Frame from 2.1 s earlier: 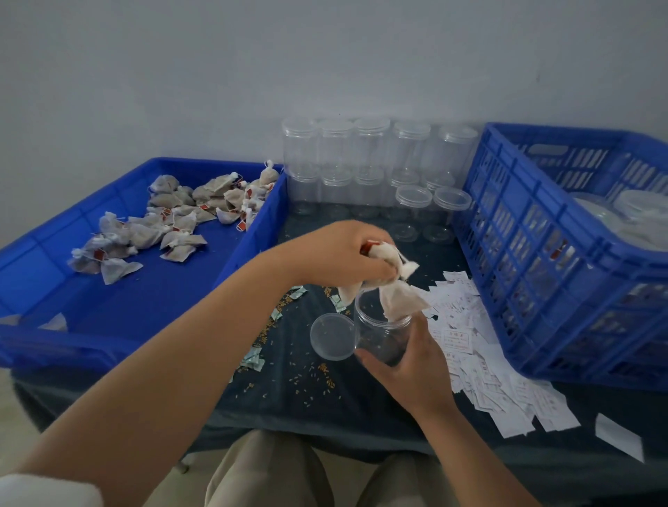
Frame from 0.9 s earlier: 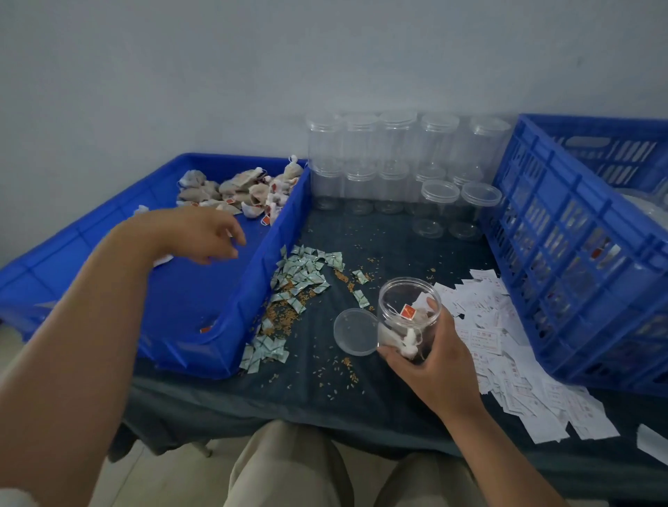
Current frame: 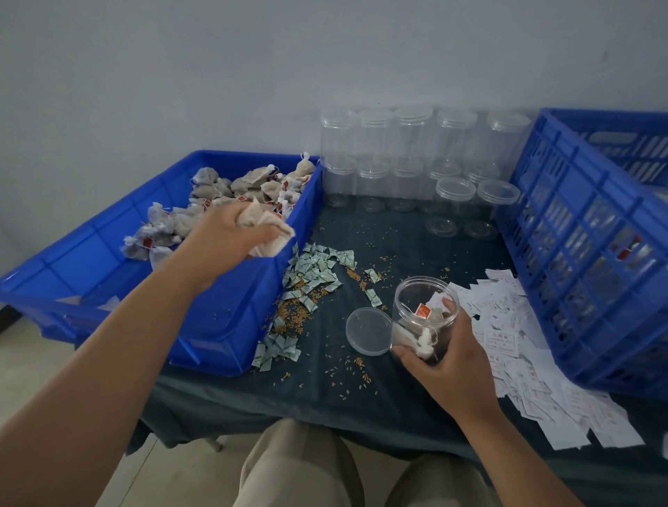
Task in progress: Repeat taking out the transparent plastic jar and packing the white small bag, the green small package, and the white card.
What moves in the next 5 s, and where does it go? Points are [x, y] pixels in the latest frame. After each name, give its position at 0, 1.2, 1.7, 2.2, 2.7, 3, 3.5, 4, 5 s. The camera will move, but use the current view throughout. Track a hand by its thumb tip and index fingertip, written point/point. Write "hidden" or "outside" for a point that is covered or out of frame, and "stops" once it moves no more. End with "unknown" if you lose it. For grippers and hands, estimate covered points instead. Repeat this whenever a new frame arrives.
bunch of small white bags: [265, 229] [424, 320] [425, 319] [420, 321] [424, 317] [423, 317] [423, 317] [424, 316] hidden
bunch of small white bags: hidden [222, 235] [222, 235] [222, 235] [231, 233] [233, 276] [223, 278] [224, 252] [426, 318]
left hand: [279, 226]/[273, 216] [402, 232]/[420, 243] [169, 277]/[144, 252] [184, 264]/[167, 257] [243, 245]/[234, 232] [252, 275]/[249, 271] [232, 258]/[220, 278] [232, 234]/[221, 250] [440, 285]/[425, 319]

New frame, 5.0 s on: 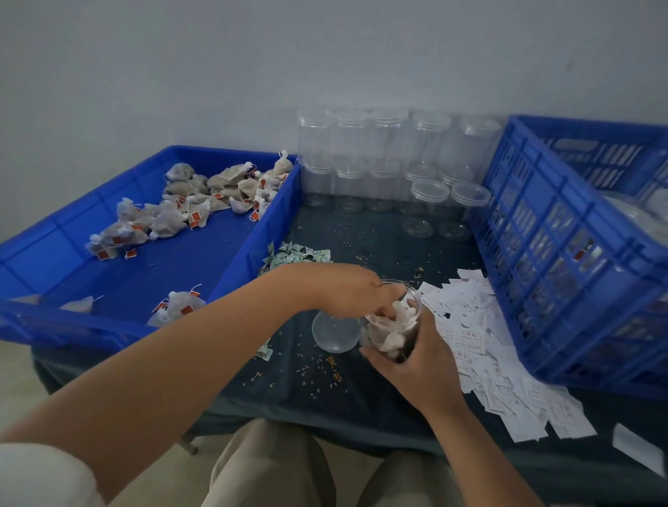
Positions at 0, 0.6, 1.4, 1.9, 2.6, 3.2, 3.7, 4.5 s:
transparent plastic jar: [390, 323] [386, 322] [385, 321] [385, 323] [399, 316] [388, 317] [386, 319] [442, 297]
small white bag with red tag: [182, 305] [182, 305] [192, 233] [367, 283] [398, 306] [390, 304] [388, 304] [447, 293]
small green packet: hidden hidden hidden hidden hidden [309, 281] [372, 272] [446, 275]
left hand: [407, 284]/[395, 317] [221, 246]/[212, 255] [240, 239]/[214, 243] [377, 285]/[374, 278] [413, 326]/[383, 333] [303, 279]/[302, 274] [365, 267]/[371, 267] [371, 274]/[374, 273]
right hand: [363, 352]/[405, 300] [359, 356]/[401, 302] [357, 357]/[400, 303] [358, 355]/[399, 302] [372, 350]/[407, 305] [362, 349]/[405, 298] [360, 352]/[404, 298] [406, 316]/[461, 283]

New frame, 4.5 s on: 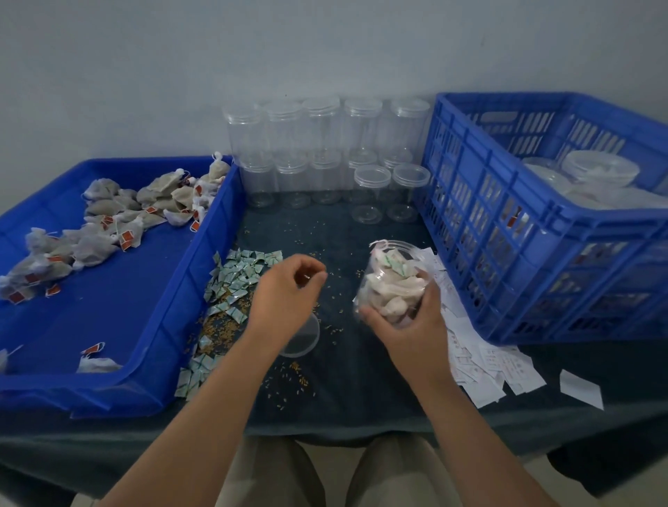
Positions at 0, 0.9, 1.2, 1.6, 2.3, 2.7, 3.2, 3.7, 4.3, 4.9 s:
transparent plastic jar: [392, 283] [442, 292] [412, 293] [342, 321] [341, 316] [341, 315] [346, 315] [341, 316] [348, 331] [358, 343]
clear round jar lid: [301, 336] [301, 336] [301, 336] [301, 336] [301, 336] [295, 324] [293, 302] [300, 289] [344, 302] hidden
small white bag with red tag: [395, 280] [444, 289] [414, 290] hidden hidden hidden hidden hidden hidden hidden
small green packet: [394, 261] [444, 272] [411, 274] [338, 306] hidden hidden hidden hidden hidden hidden
white printed card: hidden [387, 281] [370, 290] [340, 278] [344, 306] [346, 305] [352, 303] [347, 302] hidden hidden
left hand: [322, 272]/[324, 270] [373, 299]/[381, 275] [366, 283]/[362, 297] [334, 279]/[342, 261] [294, 309]/[292, 288] [306, 327]/[278, 299] [297, 288]/[309, 270] [310, 270]/[311, 243] [368, 307]/[356, 274] [372, 309]/[365, 295]
right hand: [361, 309]/[409, 267] [409, 312]/[454, 284] [379, 315]/[431, 279] [319, 350]/[355, 293] [322, 349]/[356, 294] [322, 348]/[357, 292] [323, 350]/[358, 294] [320, 349]/[356, 296] [317, 355]/[344, 304] [322, 354]/[347, 306]

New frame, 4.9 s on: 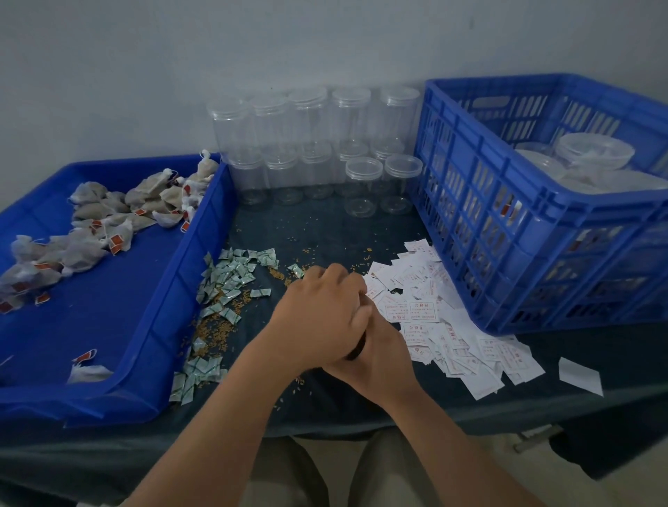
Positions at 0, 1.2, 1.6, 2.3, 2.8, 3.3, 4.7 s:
transparent plastic jar: [353, 340] [344, 332] [350, 327] [330, 322] [630, 77] outside hidden
clear round jar lid: hidden [347, 307] [347, 305] [341, 316] outside outside hidden
left hand: [366, 305]/[358, 290] [361, 326]/[347, 295] [380, 313]/[345, 274] [341, 275]/[327, 256] [522, 150]/[515, 146] [569, 171]/[560, 207] [379, 195]/[354, 175]
right hand: [316, 352]/[340, 303] [316, 355]/[340, 304] [312, 352]/[337, 300] [310, 332]/[335, 273] outside [655, 120]/outside [358, 303]/[375, 326]

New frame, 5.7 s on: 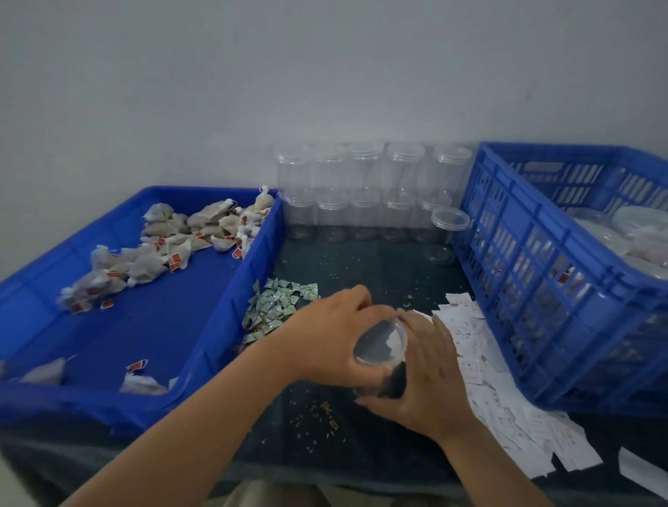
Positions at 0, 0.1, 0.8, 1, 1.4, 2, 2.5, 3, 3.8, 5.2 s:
transparent plastic jar: [380, 369] [369, 369] [369, 341] [405, 333] [388, 343] [381, 342] [375, 340] [371, 346] [362, 349] [372, 348]
clear round jar lid: [378, 343] [367, 341] [320, 341] [325, 344] [336, 364] stops
bunch of small white bags: hidden hidden hidden [241, 235] [241, 235] [251, 227] [242, 252] [199, 268] [317, 276] [357, 299]
left hand: [386, 367]/[393, 309] [378, 369]/[379, 314] [331, 301]/[328, 327] [316, 322]/[320, 320] [339, 310]/[327, 278] [250, 244]/[254, 212] [236, 262]/[233, 262] [208, 249]/[201, 253] [345, 265]/[328, 263] [384, 278]/[368, 285]
right hand: [357, 388]/[393, 317] [342, 394]/[366, 325] [361, 354]/[397, 324] [373, 350]/[429, 319] [357, 368]/[405, 321] unknown

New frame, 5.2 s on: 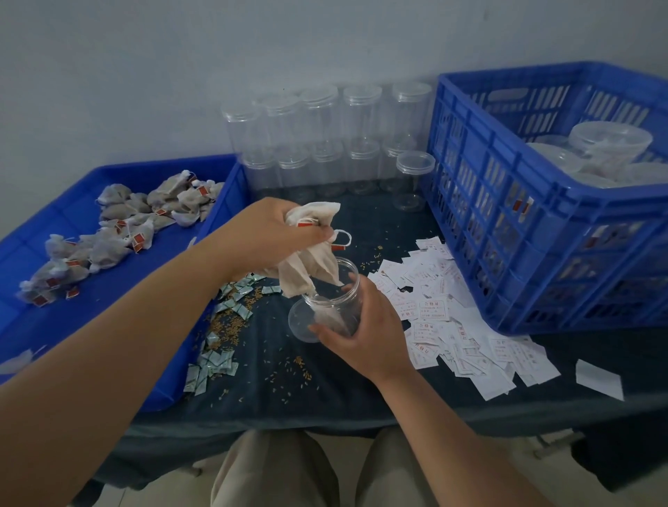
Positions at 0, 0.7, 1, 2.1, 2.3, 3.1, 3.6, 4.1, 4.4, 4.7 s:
transparent plastic jar: [334, 298] [333, 298] [333, 297] [335, 299] [335, 296] [330, 299] [333, 298] [335, 299] [376, 285] [384, 280]
bunch of small white bags: [310, 251] [306, 236] [318, 244] [317, 277] [331, 290] [336, 310] [337, 308] [338, 307] [379, 295] [385, 288]
small green packet: hidden hidden hidden hidden hidden hidden [270, 284] [297, 267] hidden hidden
left hand: [333, 226]/[320, 235] [323, 198]/[320, 216] [345, 210]/[333, 222] [324, 192]/[340, 246] [310, 200]/[331, 230] [296, 224]/[309, 231] [273, 283]/[265, 284] [328, 254]/[331, 257] [343, 284]/[347, 288] [358, 293]/[354, 298]
right hand: [310, 324]/[349, 276] [310, 319]/[349, 278] [311, 321]/[349, 278] [311, 321]/[349, 279] [311, 323]/[348, 281] [307, 328]/[343, 284] [312, 329]/[345, 286] [310, 328]/[349, 281] [345, 303]/[393, 271] [352, 296]/[405, 268]

